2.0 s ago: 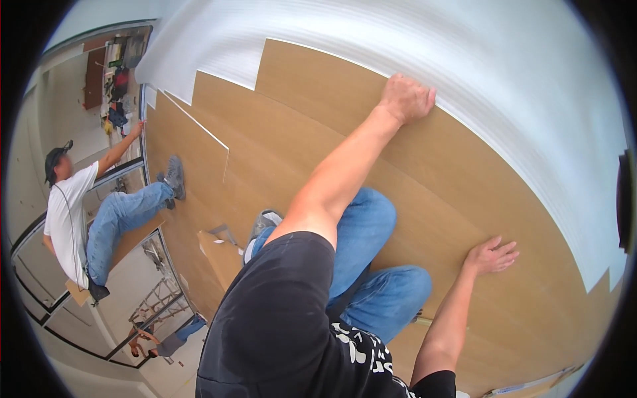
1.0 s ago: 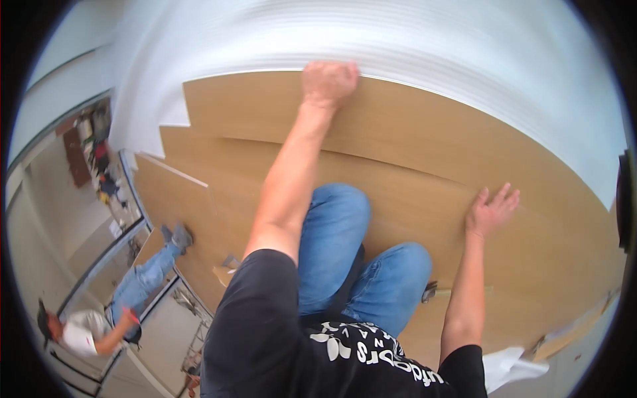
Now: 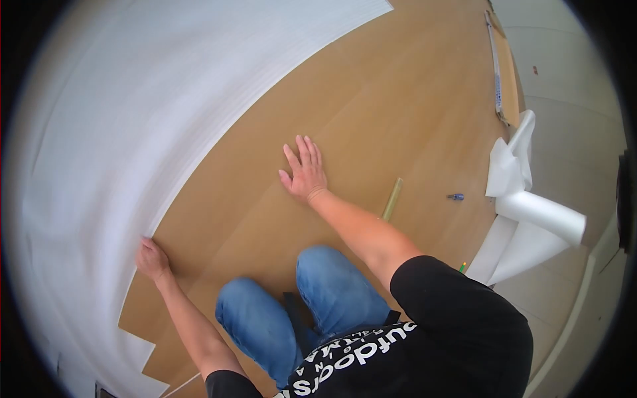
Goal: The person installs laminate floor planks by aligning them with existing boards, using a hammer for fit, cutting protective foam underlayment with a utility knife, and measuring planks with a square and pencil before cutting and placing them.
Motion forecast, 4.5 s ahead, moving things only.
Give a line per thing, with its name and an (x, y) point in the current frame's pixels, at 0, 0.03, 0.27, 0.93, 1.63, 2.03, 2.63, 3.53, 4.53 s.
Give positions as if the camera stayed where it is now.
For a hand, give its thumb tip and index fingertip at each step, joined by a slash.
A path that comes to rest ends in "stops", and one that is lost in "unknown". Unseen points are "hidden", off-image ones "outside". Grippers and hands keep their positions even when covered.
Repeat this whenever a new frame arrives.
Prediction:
wood-look laminate plank: (227, 181) (225, 183) (215, 201) (180, 222) (184, 208) (183, 200) (183, 199) (186, 193) (157, 225)
claw hammer: (392, 202) (392, 202) (392, 202) (380, 220) (280, 70) (243, 58) (246, 46) (251, 45) (307, 205)
left hand: (145, 234)/(150, 242) (144, 236)/(149, 242) (169, 217)/(170, 227) (177, 202)/(165, 191) (172, 231)/(149, 214) (164, 234)/(143, 218) (165, 236)/(142, 218) (166, 234)/(143, 214) (182, 338)/(176, 332)
right hand: (283, 171)/(288, 144) (282, 170)/(286, 143) (307, 168)/(307, 145) (364, 234)/(361, 225) (276, 78)/(259, 71) (230, 54)/(225, 55) (233, 43)/(238, 43) (250, 30)/(247, 30) (314, 225)/(314, 212)

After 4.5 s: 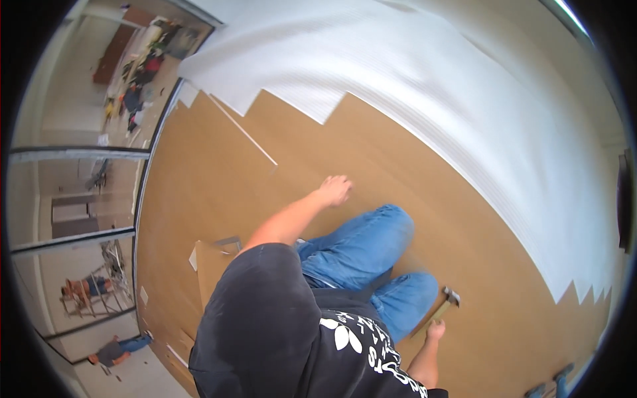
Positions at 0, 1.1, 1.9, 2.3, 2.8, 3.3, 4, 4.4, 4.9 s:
left hand: (346, 196)/(349, 189) (386, 124)/(389, 121) (376, 132)/(382, 116) (368, 143)/(373, 125) (296, 192)/(293, 185) (114, 240)/(78, 223) unknown
right hand: (432, 319)/(440, 317) (430, 285)/(434, 288) (411, 259)/(416, 260) (406, 255)/(410, 257) (422, 261)/(424, 259) (420, 259)/(426, 253) (349, 189)/(348, 167) unknown

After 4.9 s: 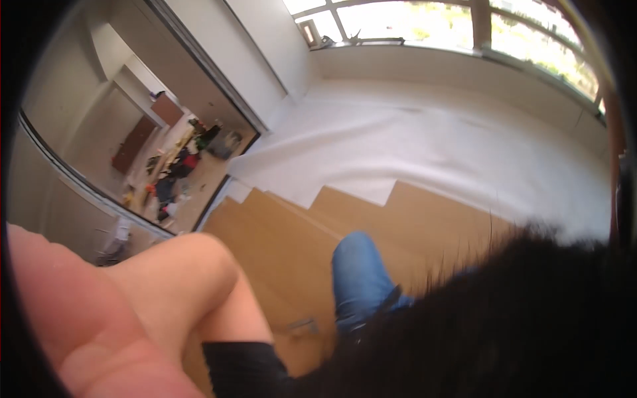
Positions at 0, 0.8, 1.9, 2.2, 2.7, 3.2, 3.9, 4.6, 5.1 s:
metal try square: (302, 325) (302, 325) (313, 314) (354, 254) stops
flattened cardboard plank box: (284, 390) (284, 390) (284, 390) (284, 390) outside outside stops
red pencil: hidden hidden hidden hidden (287, 365) (287, 365) (265, 342) (321, 315) (309, 301)
white tapping block: (251, 344) (251, 344) (251, 344) (251, 344) (251, 344) (251, 344) (251, 344) (292, 323) (333, 302)
left hand: (108, 306)/(46, 263) (256, 225)/(243, 195) (330, 301)/(327, 306) (348, 312)/(341, 310) outside (391, 367)/(391, 369) (276, 348)/(273, 350) (334, 317)/(330, 316) (315, 302)/(313, 303)
right hand: outside (474, 285)/(484, 273) (472, 277)/(478, 270) (477, 276)/(483, 269) (474, 269)/(480, 262) (469, 262)/(473, 256) (482, 252)/(484, 244) (475, 256)/(479, 250) (488, 263)/(491, 259)

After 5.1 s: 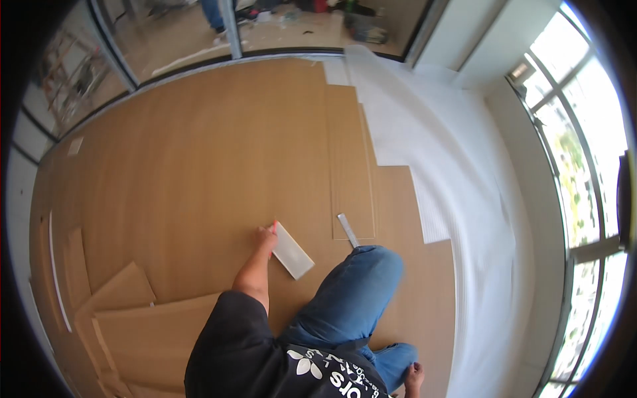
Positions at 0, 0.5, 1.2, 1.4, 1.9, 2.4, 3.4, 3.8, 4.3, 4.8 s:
red pencil: (275, 228) (344, 257) (386, 283) (386, 283) hidden hidden hidden hidden hidden hidden
white tapping block: (291, 251) (345, 267) (365, 287) stops
left hand: (275, 231)/(272, 229) (343, 263)/(339, 259) (416, 299)/(417, 293) (429, 321)/(430, 316) (457, 347)/(456, 340) outside/(469, 397) outside unknown
right hand: (411, 365)/(414, 363) (409, 378)/(416, 374) outside outside outside outside outside outside unknown

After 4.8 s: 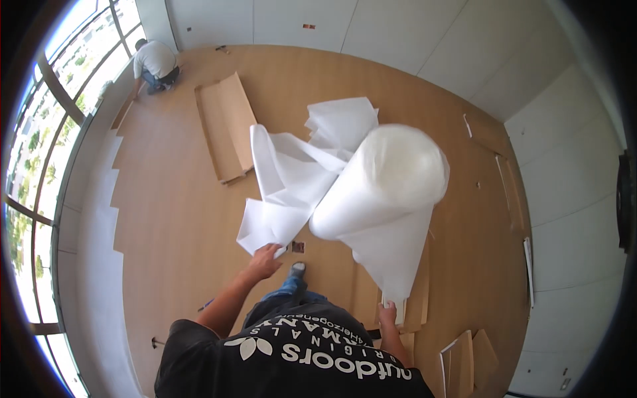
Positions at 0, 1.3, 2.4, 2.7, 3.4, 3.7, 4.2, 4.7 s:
white foam underlayment roll: (376, 184) (323, 116) (345, 98) (340, 97) stops
stack of laminate planks: (396, 310) (396, 310) (396, 310) (396, 310) (396, 310) (396, 310) (396, 310) (392, 271)
left hand: (281, 263)/(281, 245) (372, 127)/(379, 99) (396, 83)/(404, 69) (380, 146)/(387, 141) (418, 235)/(417, 233) (423, 260)/(421, 259) (390, 280)/(390, 279) (394, 281)/(394, 282)
right hand: (379, 301)/(387, 299) (389, 151)/(388, 152) (373, 276)/(368, 278) (331, 312)/(328, 312) (385, 299)/(381, 301) (390, 319)/(385, 319) (398, 321)/(395, 324) (386, 314)/(384, 322)

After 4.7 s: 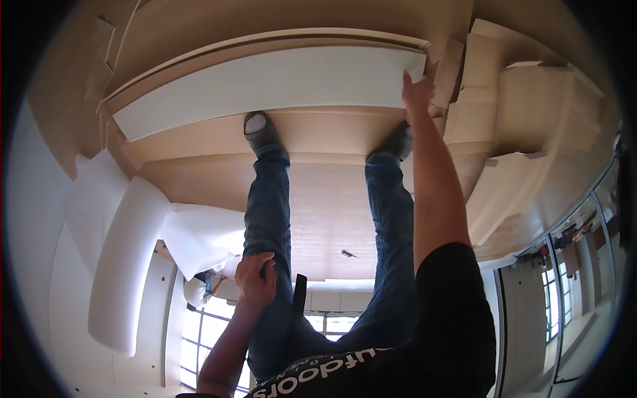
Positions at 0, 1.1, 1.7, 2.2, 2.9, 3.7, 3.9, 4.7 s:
stack of laminate planks: (271, 82) (235, 94) (221, 162) (140, 221) (228, 278) (352, 311) (375, 323) (430, 329)
left hand: (267, 264)/(271, 256) (242, 238)/(239, 225) (177, 163)/(205, 151) (187, 167)/(207, 158) (144, 200)/(165, 184) (255, 365)/(267, 336) (366, 363)/(370, 341) (485, 318)/(484, 311)
right hand: (400, 73)/(422, 73) (436, 95)/(433, 100) (415, 288)/(410, 266) outside/(436, 369) outside outside outside outside/(411, 389)

